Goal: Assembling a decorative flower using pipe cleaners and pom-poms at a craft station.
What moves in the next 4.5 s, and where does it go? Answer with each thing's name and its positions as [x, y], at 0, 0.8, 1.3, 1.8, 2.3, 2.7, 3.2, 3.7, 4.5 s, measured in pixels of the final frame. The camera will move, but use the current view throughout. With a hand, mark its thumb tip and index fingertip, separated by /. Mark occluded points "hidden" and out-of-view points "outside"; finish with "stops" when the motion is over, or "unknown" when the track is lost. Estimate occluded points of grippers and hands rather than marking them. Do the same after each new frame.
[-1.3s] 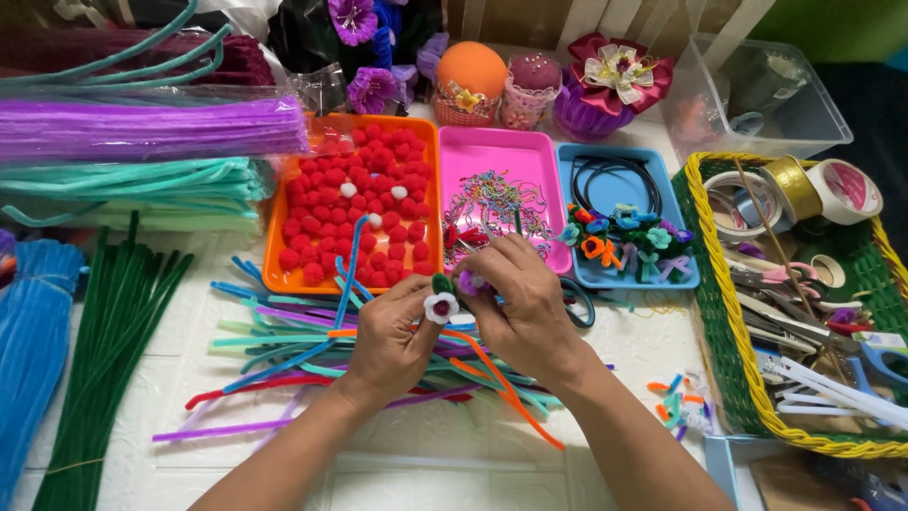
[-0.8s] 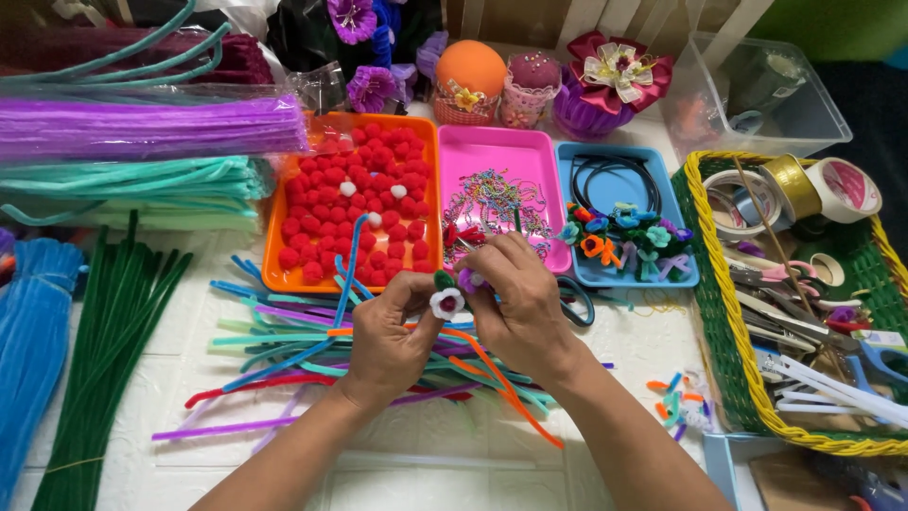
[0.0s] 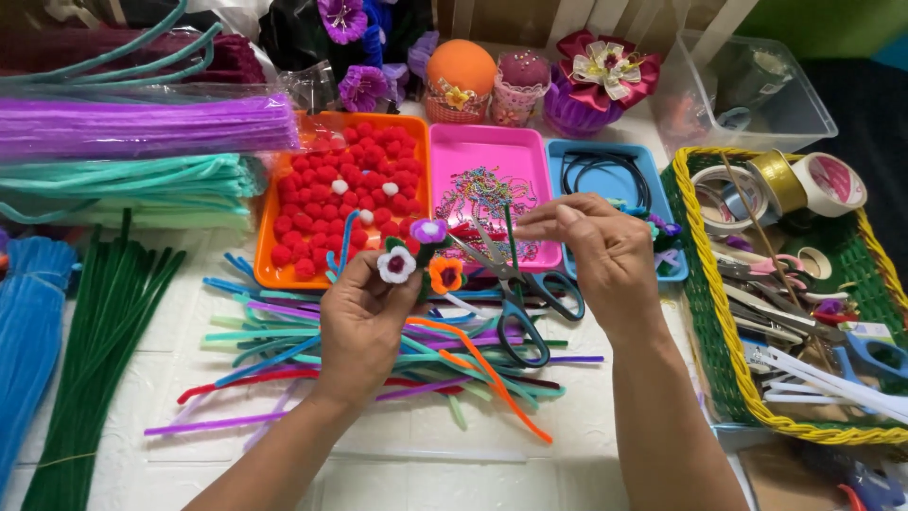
bunch of pipe cleaner flowers: [421, 258] [429, 291] [438, 307] [366, 267] [369, 268] [371, 266] [364, 259] [363, 247] [398, 262]
short white pipe cleaner: [460, 302] [460, 302] [460, 302] [460, 302] [442, 298] [451, 280] [452, 281] [447, 275] [480, 246]
left hand: [416, 278]/[410, 272] [422, 299]/[431, 291] [429, 311]/[442, 307] [368, 277]/[375, 280] [373, 278]/[378, 273] [375, 280]/[381, 278] [369, 274]/[379, 262] [378, 275]/[380, 259] [399, 291]/[399, 275]
right hand: [564, 206]/[520, 235] [454, 313]/[463, 308] [454, 322]/[453, 295] [496, 267]/[490, 236] [473, 290]/[470, 287] [493, 275]/[494, 289] [483, 274]/[482, 278] [473, 291]/[479, 299] [482, 251]/[469, 249]

